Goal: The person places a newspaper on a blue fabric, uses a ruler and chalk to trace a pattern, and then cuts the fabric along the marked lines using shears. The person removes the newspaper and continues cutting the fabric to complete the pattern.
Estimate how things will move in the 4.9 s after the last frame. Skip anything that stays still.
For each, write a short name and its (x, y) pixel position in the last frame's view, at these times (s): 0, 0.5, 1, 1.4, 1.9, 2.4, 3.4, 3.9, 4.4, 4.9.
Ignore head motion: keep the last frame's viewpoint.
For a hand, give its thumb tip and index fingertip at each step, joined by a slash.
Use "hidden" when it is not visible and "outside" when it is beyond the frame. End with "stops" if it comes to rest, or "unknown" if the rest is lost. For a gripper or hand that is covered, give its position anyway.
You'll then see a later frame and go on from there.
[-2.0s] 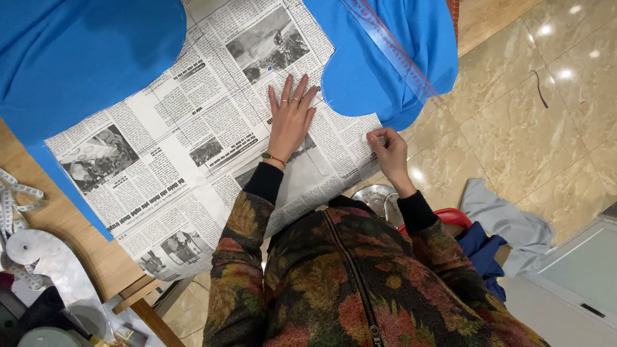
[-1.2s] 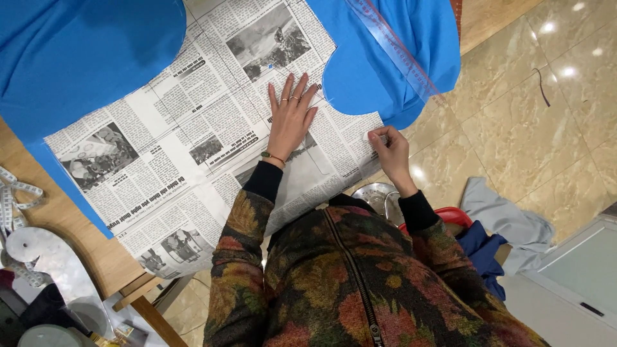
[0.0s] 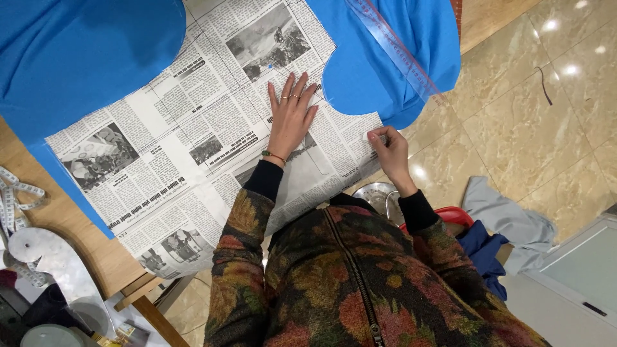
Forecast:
white tailor's chalk: (367, 136) (367, 136) (367, 135) (366, 134) (367, 133) (366, 133) (367, 134) (367, 134) (368, 135) (373, 119)
left hand: (318, 104)/(316, 85) (318, 105)/(316, 85) (317, 104)/(307, 82) (303, 105)/(291, 79) (295, 110)/(274, 80) (296, 108)/(285, 82) (299, 107)/(308, 92) (313, 108)/(323, 101) (312, 117)/(322, 108) (312, 121)/(326, 109)
right hand: (369, 131)/(370, 131) (369, 132)/(370, 131) (369, 133)/(369, 132) (370, 131)/(370, 130) (370, 130)/(370, 129) (369, 130)/(370, 129) (369, 130)/(370, 129) (369, 132)/(370, 130) (372, 134)/(372, 131) (375, 118)/(377, 117)

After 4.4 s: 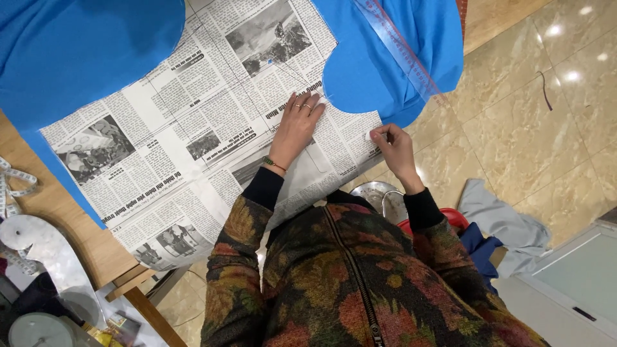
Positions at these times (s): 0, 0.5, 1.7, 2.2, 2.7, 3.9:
white tailor's chalk: (368, 135) (374, 119) (342, 105) (330, 98) (344, 107) (375, 120)
left hand: (313, 116)/(323, 106) (313, 119)/(327, 108) (314, 121)/(332, 113) stops
right hand: (372, 134)/(373, 132) (376, 118)/(378, 117) (344, 102)/(345, 104) (334, 98)/(333, 99) (346, 99)/(351, 106) (373, 120)/(377, 117)

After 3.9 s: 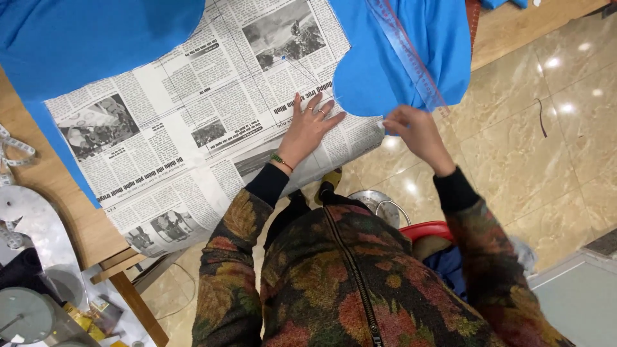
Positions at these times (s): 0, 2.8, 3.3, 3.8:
newspaper pattern piece: (222, 117) hidden outside (474, 4)
white tailor's chalk: (382, 124) hidden hidden outside
left hand: (324, 121)/(342, 118) (294, 136)/(284, 115) (262, 48)/(279, 58) (319, 6)/(296, 2)

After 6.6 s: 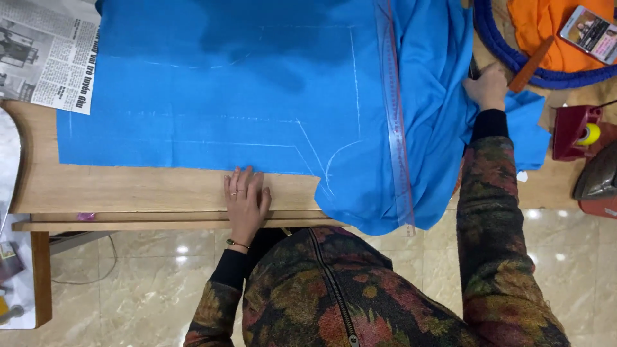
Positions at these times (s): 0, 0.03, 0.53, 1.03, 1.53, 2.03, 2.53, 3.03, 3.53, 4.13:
large tailor's shears: (475, 72) (476, 72) (521, 31) (491, 29) (307, 204) (267, 239) (294, 257) (305, 287) (297, 291) (294, 285)
left hand: (264, 186)/(261, 174) (264, 186)/(261, 174) (262, 186)/(261, 173) (268, 188)/(265, 176) (302, 205)/(304, 197) (269, 209)/(272, 224) (299, 220)/(302, 234) (298, 226)/(307, 214) (312, 211)/(320, 203) (319, 202)/(318, 200)
right hand: (464, 79)/(495, 66) (465, 78)/(494, 67) (508, 32)/(542, 26) (484, 34)/(496, 8) (308, 208)/(303, 196) (281, 245)/(272, 233) (287, 284)/(281, 259) (314, 312)/(297, 280) (307, 312)/(290, 285) (304, 308)/(285, 283)

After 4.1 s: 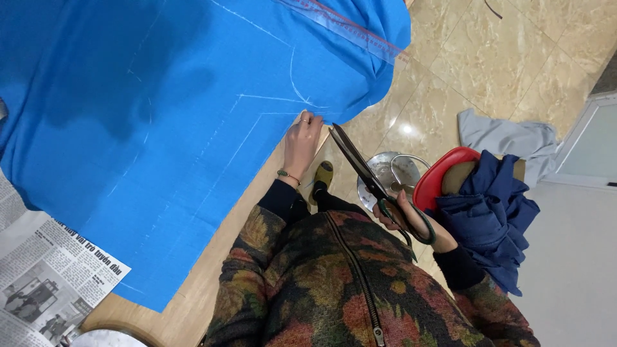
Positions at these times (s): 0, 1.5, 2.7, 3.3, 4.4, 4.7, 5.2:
large tailor's shears: (376, 188) (364, 178) (361, 181) (358, 179) (357, 179) (357, 180) (368, 171)
right hand: (400, 190)/(369, 195) (372, 186)/(352, 185) (366, 189)/(352, 176) (364, 187)/(348, 175) (365, 182)/(347, 178) (366, 182)/(346, 181) (379, 171)/(364, 190)

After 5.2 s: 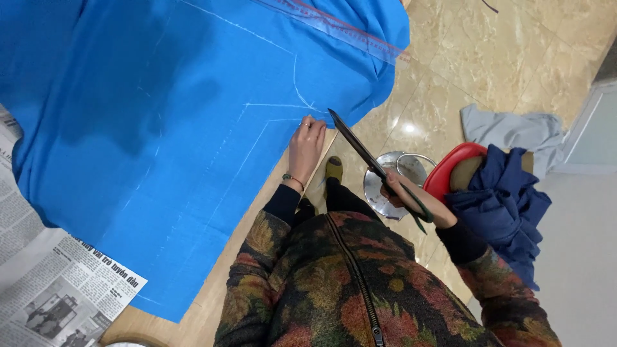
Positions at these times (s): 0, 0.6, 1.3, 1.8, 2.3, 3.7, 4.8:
large tailor's shears: (377, 169) (395, 136) (397, 123) (404, 115) (402, 119) (386, 129) (376, 134)
right hand: (387, 168)/(373, 188) (408, 134)/(385, 140) (408, 124)/(389, 127) (419, 118)/(403, 122) (407, 127)/(390, 120) (394, 130)/(377, 137) (381, 139)/(369, 142)

